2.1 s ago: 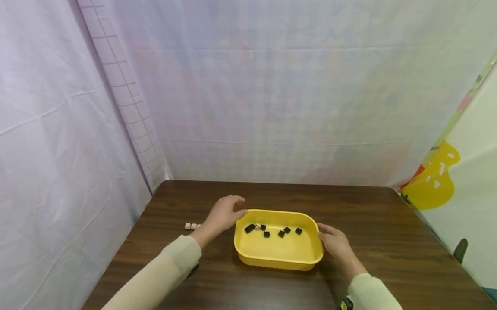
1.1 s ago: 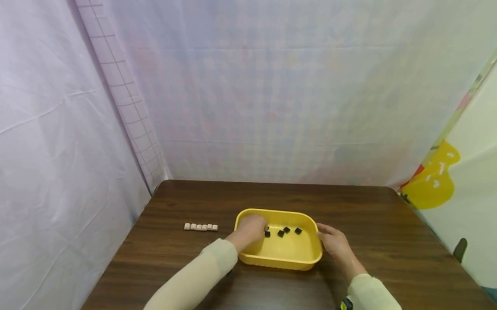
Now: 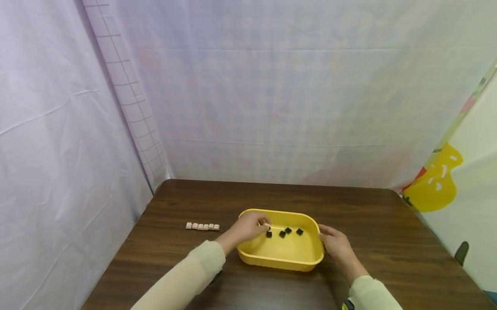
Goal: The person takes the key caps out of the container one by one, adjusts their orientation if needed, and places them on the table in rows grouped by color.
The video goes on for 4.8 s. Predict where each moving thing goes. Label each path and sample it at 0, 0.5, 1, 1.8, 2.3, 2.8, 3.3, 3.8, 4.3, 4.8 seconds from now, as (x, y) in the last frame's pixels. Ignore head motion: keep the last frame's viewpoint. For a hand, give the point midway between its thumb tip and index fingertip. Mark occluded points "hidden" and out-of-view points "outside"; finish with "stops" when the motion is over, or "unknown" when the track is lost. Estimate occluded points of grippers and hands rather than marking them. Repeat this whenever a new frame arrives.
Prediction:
white key cap: (266, 225) (256, 218) (228, 207) (178, 214) (182, 220) (184, 225) stops
left hand: (276, 223) (265, 215) (237, 205) (188, 213) (191, 220) (193, 222) (197, 210) (255, 210) (274, 226) (279, 234)

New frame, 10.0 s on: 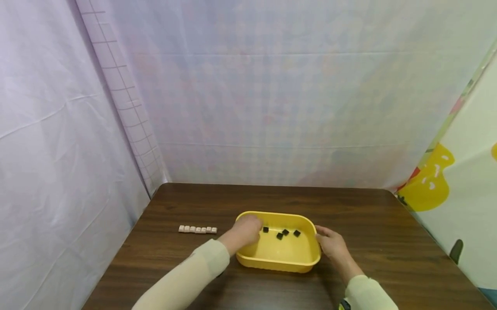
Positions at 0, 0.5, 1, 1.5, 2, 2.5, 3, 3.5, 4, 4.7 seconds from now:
black key cap: hidden (255, 222) (245, 219) (225, 215) (205, 231) (205, 241) stops
left hand: (264, 231) (266, 222) (257, 217) (237, 213) (215, 231) (214, 242) (215, 242) (215, 232) (245, 220) (257, 225)

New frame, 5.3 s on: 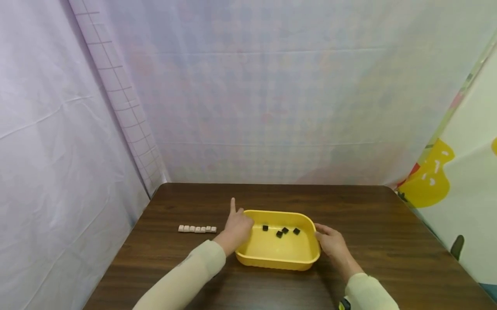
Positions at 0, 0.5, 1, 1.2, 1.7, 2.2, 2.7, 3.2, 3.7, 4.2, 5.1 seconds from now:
black key cap: hidden (252, 219) (232, 215) (220, 219) (200, 230) (198, 240) (200, 243) stops
left hand: (256, 226) (263, 217) (244, 214) (231, 217) (210, 229) (208, 240) (208, 242) (209, 233) (241, 220) (275, 222) (287, 233)

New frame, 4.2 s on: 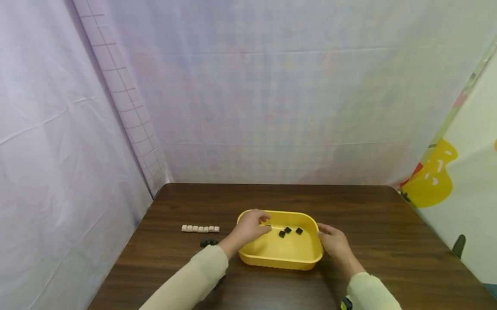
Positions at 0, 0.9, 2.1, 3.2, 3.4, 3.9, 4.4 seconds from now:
black key cap: (282, 233) (283, 238) (274, 233) (217, 225) (206, 226) (196, 237) (196, 241)
left hand: (278, 222) (290, 233) (282, 231) (227, 224) (216, 226) (206, 236) (206, 241)

